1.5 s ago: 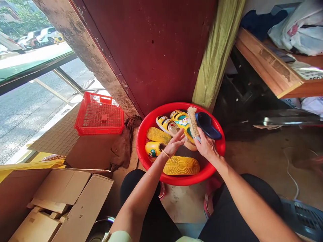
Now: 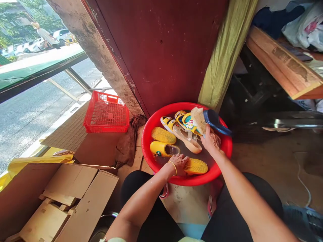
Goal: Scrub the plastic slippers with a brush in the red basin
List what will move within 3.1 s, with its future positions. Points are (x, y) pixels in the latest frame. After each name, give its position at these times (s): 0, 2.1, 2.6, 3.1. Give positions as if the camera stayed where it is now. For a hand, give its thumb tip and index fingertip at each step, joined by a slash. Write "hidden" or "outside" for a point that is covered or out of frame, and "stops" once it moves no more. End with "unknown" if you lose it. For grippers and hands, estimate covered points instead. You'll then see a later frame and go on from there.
scrub brush with pale bristles: (199, 121) (181, 138) (172, 142) (176, 144)
yellow cartoon slipper with teal insole: (192, 166) hidden hidden (173, 153)
yellow cartoon slipper with teal insole: (187, 122) (195, 134) stops
blue plastic slide slipper: (216, 122) (210, 128) stops
right hand: (202, 136)/(207, 124) (192, 149)/(185, 140) (189, 156)/(179, 145) (188, 161)/(179, 150)

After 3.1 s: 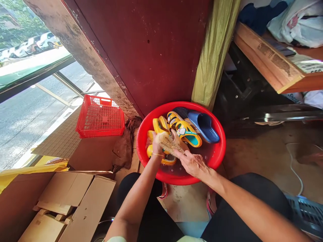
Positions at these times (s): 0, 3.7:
scrub brush with pale bristles: (170, 145) (235, 105)
yellow cartoon slipper with teal insole: (168, 153) (194, 130)
left hand: (154, 133)/(162, 130) (188, 117)/(192, 123)
right hand: (183, 160)/(173, 150) (230, 124)/(233, 113)

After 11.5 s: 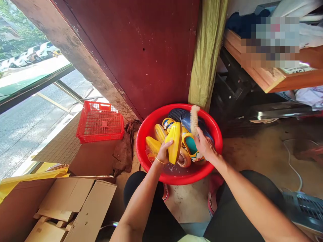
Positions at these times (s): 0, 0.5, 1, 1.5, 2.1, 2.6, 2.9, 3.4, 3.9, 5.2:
scrub brush with pale bristles: (194, 121) (182, 143) (200, 120) (176, 145) (174, 132) (164, 138) (167, 130) (169, 140) (176, 143) (168, 136)
yellow cartoon slipper with teal insole: (191, 146) (191, 146) (204, 136) (204, 142) stops
plain yellow clog slipper: (174, 142) (170, 156) (169, 161) stops
plain yellow clog slipper: (153, 146) (153, 146) (156, 149) (153, 146) (158, 134) (162, 138) (163, 143) (158, 138) (168, 137) hidden
left hand: (173, 141)/(175, 138) (175, 156)/(165, 143) (158, 143)/(148, 139) (156, 145)/(145, 137) (163, 137)/(153, 127) (164, 144)/(162, 134) (162, 145)/(161, 132) (153, 135)/(153, 131) (166, 136)/(165, 131) unknown
right hand: (195, 138)/(196, 126) (196, 159)/(189, 145) (205, 137)/(204, 126) (188, 158)/(182, 145) (182, 149)/(179, 136) (184, 146)/(172, 138) (182, 146)/(176, 134) (183, 155)/(176, 143) (178, 149)/(173, 139) (182, 153)/(174, 142)

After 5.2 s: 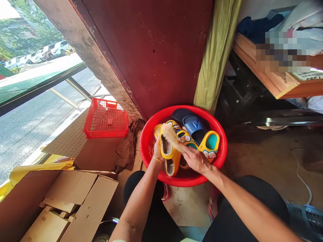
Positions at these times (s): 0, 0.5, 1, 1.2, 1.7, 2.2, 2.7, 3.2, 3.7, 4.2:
scrub brush with pale bristles: (172, 136) (182, 135) (175, 145) (171, 145) (176, 145) (179, 140) (191, 127) (182, 133) (192, 127) (176, 136)
plain yellow clog slipper: (173, 164) (173, 164) (173, 164) (173, 164) (166, 156) (164, 157) (162, 159) (165, 158) (164, 161) (164, 161)
plain yellow clog slipper: hidden (159, 138) (157, 147) (154, 143) (150, 145) stops
beige translucent sandal: (184, 163) (184, 163) (184, 163) (184, 163) (184, 163) (171, 148) (169, 151) (164, 150) (168, 148) hidden
right hand: (185, 154)/(178, 143) (196, 149)/(190, 138) (181, 160)/(182, 145) (175, 163)/(174, 147) (179, 159)/(182, 143) (179, 156)/(182, 141) (185, 151)/(190, 138) (180, 156)/(182, 142) (183, 151)/(189, 140) (180, 154)/(179, 145)

